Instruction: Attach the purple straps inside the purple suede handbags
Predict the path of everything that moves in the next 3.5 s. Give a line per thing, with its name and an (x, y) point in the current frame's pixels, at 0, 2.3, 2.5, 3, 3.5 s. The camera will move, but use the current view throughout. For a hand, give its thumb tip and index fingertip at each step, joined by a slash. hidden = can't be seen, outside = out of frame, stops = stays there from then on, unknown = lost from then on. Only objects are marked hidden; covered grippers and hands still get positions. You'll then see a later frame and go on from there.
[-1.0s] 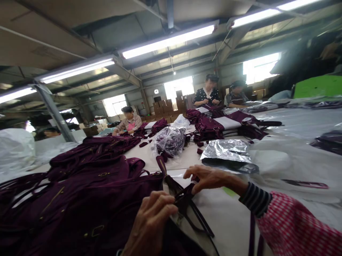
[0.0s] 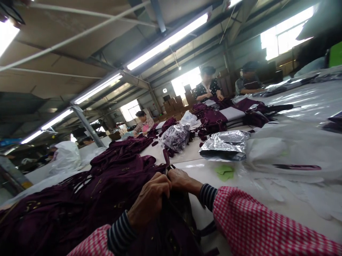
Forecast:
purple suede handbag: (175, 222) (175, 187) (181, 203) (178, 217) (180, 219)
left hand: (162, 193)/(167, 201) (170, 164)/(168, 166) (173, 165)/(171, 167) (172, 165)/(168, 168) (172, 165)/(169, 165)
right hand: (167, 187)/(168, 185) (177, 174)/(181, 176) (184, 178)/(185, 180) (196, 201)/(195, 205) (190, 187)/(192, 189)

